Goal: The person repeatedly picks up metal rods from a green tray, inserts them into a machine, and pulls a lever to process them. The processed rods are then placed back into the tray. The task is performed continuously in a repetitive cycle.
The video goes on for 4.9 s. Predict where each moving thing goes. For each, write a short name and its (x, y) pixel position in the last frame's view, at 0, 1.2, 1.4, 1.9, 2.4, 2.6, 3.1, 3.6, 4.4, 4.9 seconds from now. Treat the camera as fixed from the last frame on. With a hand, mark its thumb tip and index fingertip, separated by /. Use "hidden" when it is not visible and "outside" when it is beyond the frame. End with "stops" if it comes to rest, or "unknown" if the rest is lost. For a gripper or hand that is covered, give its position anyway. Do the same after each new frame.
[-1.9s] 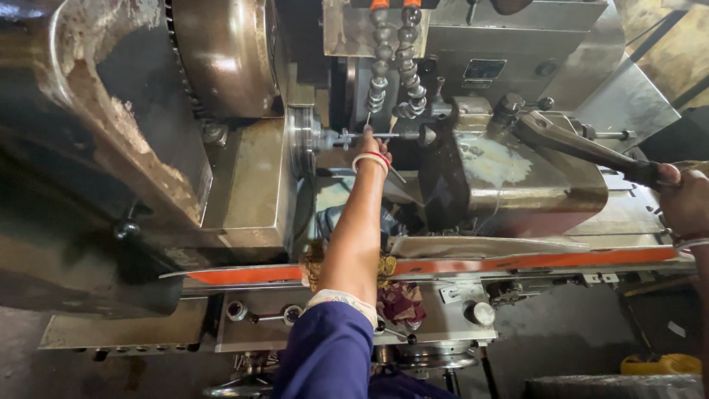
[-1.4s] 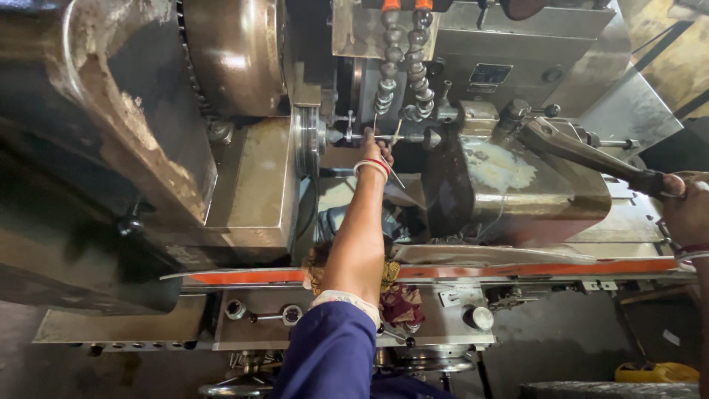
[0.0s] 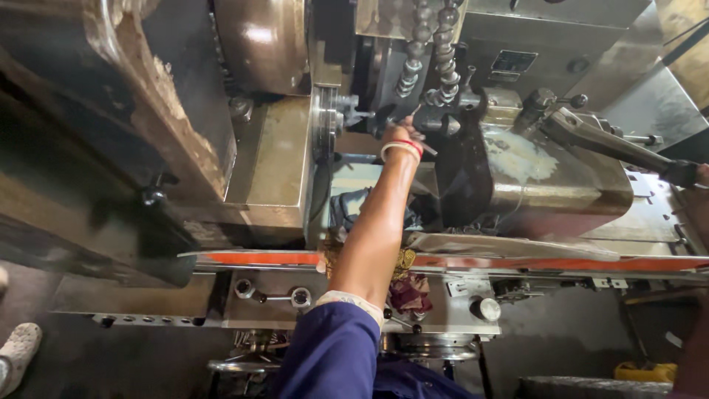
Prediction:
thin steel rod: (417, 143) (390, 138) (390, 136) (392, 140) (389, 138) (388, 138) (391, 137) (391, 135) (305, 213) outside
small metal drive clamp: hidden (360, 137) (361, 132) (358, 142) (357, 141) (356, 141) (355, 143) (356, 141) (302, 210) outside
small metal drive clamp: hidden (375, 119) (379, 113) (372, 123) (369, 121) (368, 121) (366, 122) (365, 123) (339, 143) hidden
left hand: (394, 110)/(404, 106) (376, 115)/(380, 114) (379, 110)/(380, 105) (370, 120)/(376, 120) (370, 120)/(378, 121) (370, 122)/(377, 121) (366, 121)/(371, 119) (362, 119)/(369, 119) (330, 212)/(307, 212) outside
right hand: (676, 173)/(680, 188) (684, 175)/(703, 184) (669, 178)/(696, 184) (690, 171)/(701, 190) (673, 183)/(706, 190) (675, 180)/(706, 183) (694, 166)/(699, 179) (684, 191)/outside (323, 347)/(305, 330) (265, 338)/(262, 316)

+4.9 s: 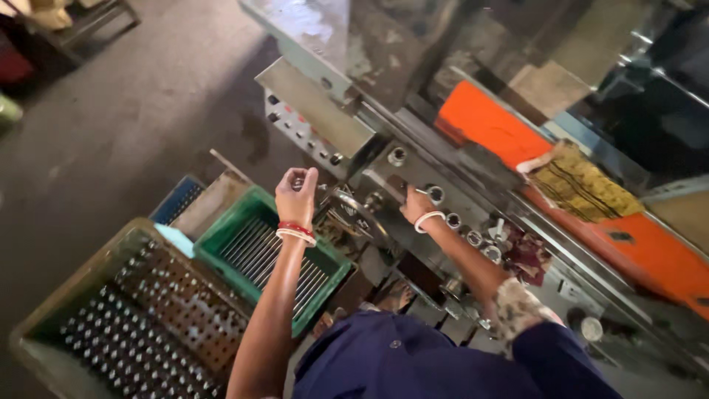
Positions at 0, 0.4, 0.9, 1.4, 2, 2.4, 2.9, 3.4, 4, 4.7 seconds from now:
thin steel rod: (299, 183) (280, 205) (264, 224) (254, 265) (261, 260) hidden hidden hidden hidden hidden
thin steel rod: hidden hidden hidden hidden hidden hidden hidden hidden (191, 272) (325, 251)
small metal drive clamp: (304, 183) (302, 206) (284, 225) (222, 247) (133, 326) hidden hidden hidden hidden (308, 245)
small hex key: (421, 192) (313, 204) (296, 223) hidden hidden hidden (296, 262) (323, 268) (301, 250) (345, 256)
left hand: (313, 168)/(311, 175) (293, 184)/(296, 202) (279, 207)/(279, 224) (199, 239)/(213, 250) (140, 311)/(141, 323) (125, 268)/(129, 271) (102, 260)/(102, 269) (115, 261)/(123, 263) (163, 271)/(169, 275) (296, 231)/(304, 235)
right hand: (390, 204)/(396, 188) (321, 201)/(319, 217) (306, 217)/(305, 232) (257, 270)/(257, 261) (268, 254)/(259, 257) (289, 270)/(286, 266) (291, 268)/(289, 260) (317, 274)/(317, 268) (292, 258)/(295, 248) (340, 263)/(349, 258)

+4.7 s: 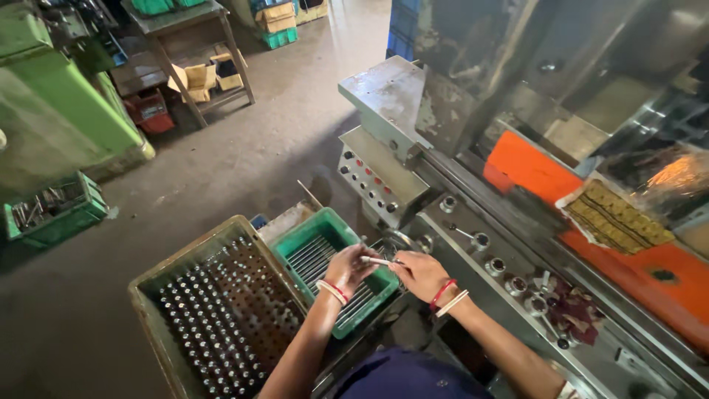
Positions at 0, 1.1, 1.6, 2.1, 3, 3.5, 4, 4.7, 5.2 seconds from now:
thin steel rod: (379, 262) (383, 288) (353, 304) (362, 268) (425, 203) (633, 179) (660, 214) (681, 210) (682, 208)
small metal drive clamp: (363, 259) (402, 249) (387, 263) (381, 278) hidden hidden hidden hidden hidden
small hex key: (398, 263) (426, 249) (406, 269) (387, 289) hidden hidden hidden hidden hidden
left hand: (355, 246)/(361, 250) (408, 237)/(408, 253) (396, 257)/(385, 269) (386, 264)/(369, 277) (442, 161)/(446, 163) (695, 139)/(695, 142) outside (707, 150)/(703, 170) (703, 150)/(704, 170)
right hand: (393, 267)/(401, 265) (432, 274)/(431, 262) (403, 288)/(407, 283) (378, 298)/(398, 309) outside outside outside outside outside

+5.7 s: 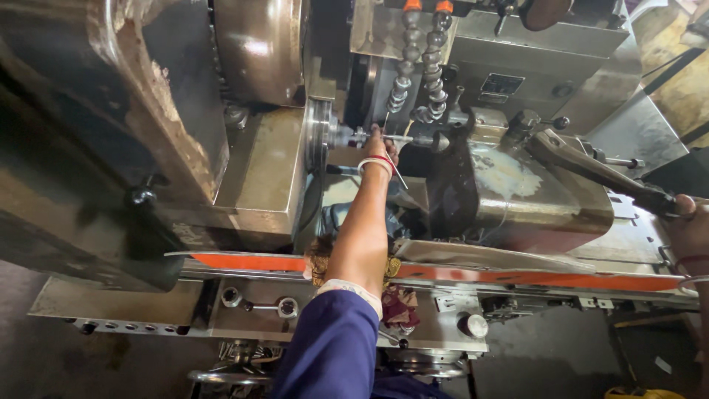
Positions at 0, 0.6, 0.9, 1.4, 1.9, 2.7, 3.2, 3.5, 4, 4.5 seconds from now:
thin steel rod: (388, 137) (385, 137) (393, 159) (372, 162) (370, 148) (373, 145) (356, 145) (208, 291) outside outside
thin steel rod: (397, 173) (394, 171) (403, 167) (401, 176) (384, 142) (386, 138) (374, 151) (374, 151) hidden hidden
small metal drive clamp: (359, 135) (359, 129) (358, 146) (352, 158) (344, 151) (345, 150) (354, 125) (215, 276) outside outside
left hand: (372, 114)/(386, 129) (364, 123)/(372, 133) (371, 136)/(385, 133) (374, 139)/(383, 143) (359, 129)/(363, 130) (358, 129)/(359, 128) (381, 146)/(383, 140) (253, 264)/(232, 254) outside outside
right hand: (659, 195)/(669, 214) (667, 213)/(676, 234) (668, 212)/(667, 230) (664, 198)/(667, 217) (665, 195)/(673, 214) (670, 218)/(688, 211) (382, 337)/(373, 321) (284, 326)/(268, 303) (221, 365)/(225, 351) outside

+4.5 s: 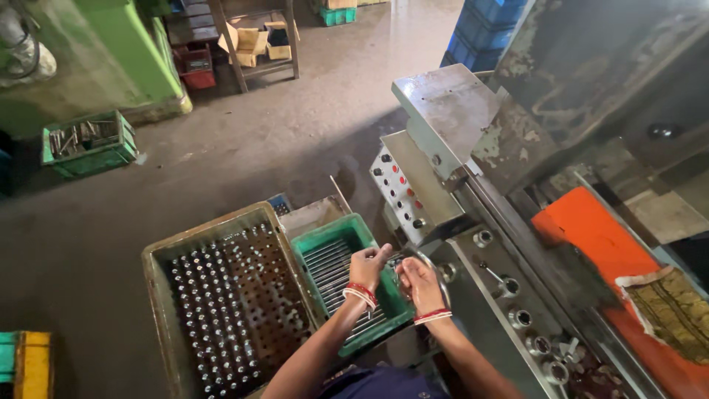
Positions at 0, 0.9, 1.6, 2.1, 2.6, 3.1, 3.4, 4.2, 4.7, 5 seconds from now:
thin steel rod: (370, 256) (358, 258) (320, 272) (329, 271) hidden hidden hidden hidden hidden hidden
thin steel rod: hidden hidden hidden hidden hidden hidden (286, 259) (383, 301) (384, 298) (373, 310)
small metal drive clamp: (389, 260) (374, 260) (287, 254) (223, 315) hidden hidden hidden (374, 288) (387, 296) (388, 323)
small hex key: hidden hidden hidden hidden hidden (380, 308) (369, 271) (389, 307) (404, 335) (403, 345)
left hand: (389, 246)/(386, 261) (374, 246)/(369, 253) (276, 245)/(283, 254) (220, 301)/(228, 314) (240, 237)/(239, 241) (236, 217)/(232, 225) (268, 246)/(267, 252) (374, 273)/(380, 278) (401, 301)/(395, 291) (396, 308)/(390, 321)
right hand: (405, 263)/(398, 274) (389, 264)/(384, 274) (342, 280)/(340, 276) (337, 268)/(327, 264) (344, 297)/(347, 290) (370, 307)/(373, 302) (360, 274)/(362, 271) (393, 316)/(400, 320) (406, 347)/(408, 353) (404, 360)/(408, 353)

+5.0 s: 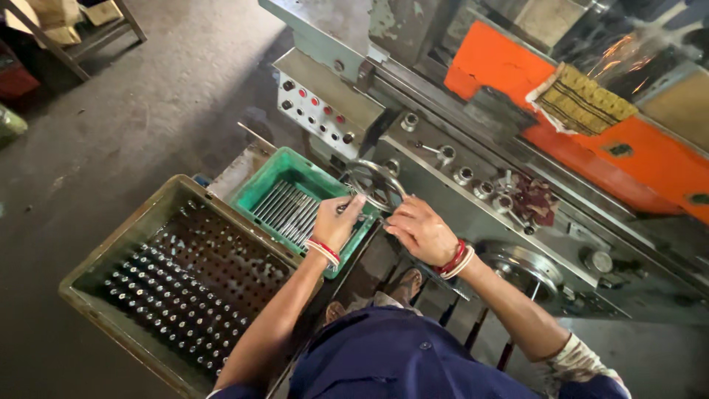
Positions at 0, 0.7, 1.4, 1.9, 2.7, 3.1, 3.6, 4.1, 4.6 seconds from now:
thin steel rod: (343, 208) (371, 215) (335, 223) (326, 222) (600, 49) (615, 91) (622, 83) (618, 78) (613, 85)
small metal drive clamp: (361, 213) (382, 230) (323, 192) hidden hidden hidden hidden hidden hidden
small hex key: (383, 221) (391, 240) hidden hidden hidden hidden hidden hidden hidden
left hand: (363, 196)/(362, 211) (390, 208)/(385, 226) (320, 182)/(324, 192) (322, 183)/(323, 184) outside (648, 34)/(642, 51) (644, 25)/(642, 43) (637, 21)/(641, 35) (621, 21)/(626, 41)
right hand: (389, 232)/(390, 225) (393, 251)/(408, 253) (453, 257)/(468, 269) (508, 327)/(507, 324) outside outside outside outside outside

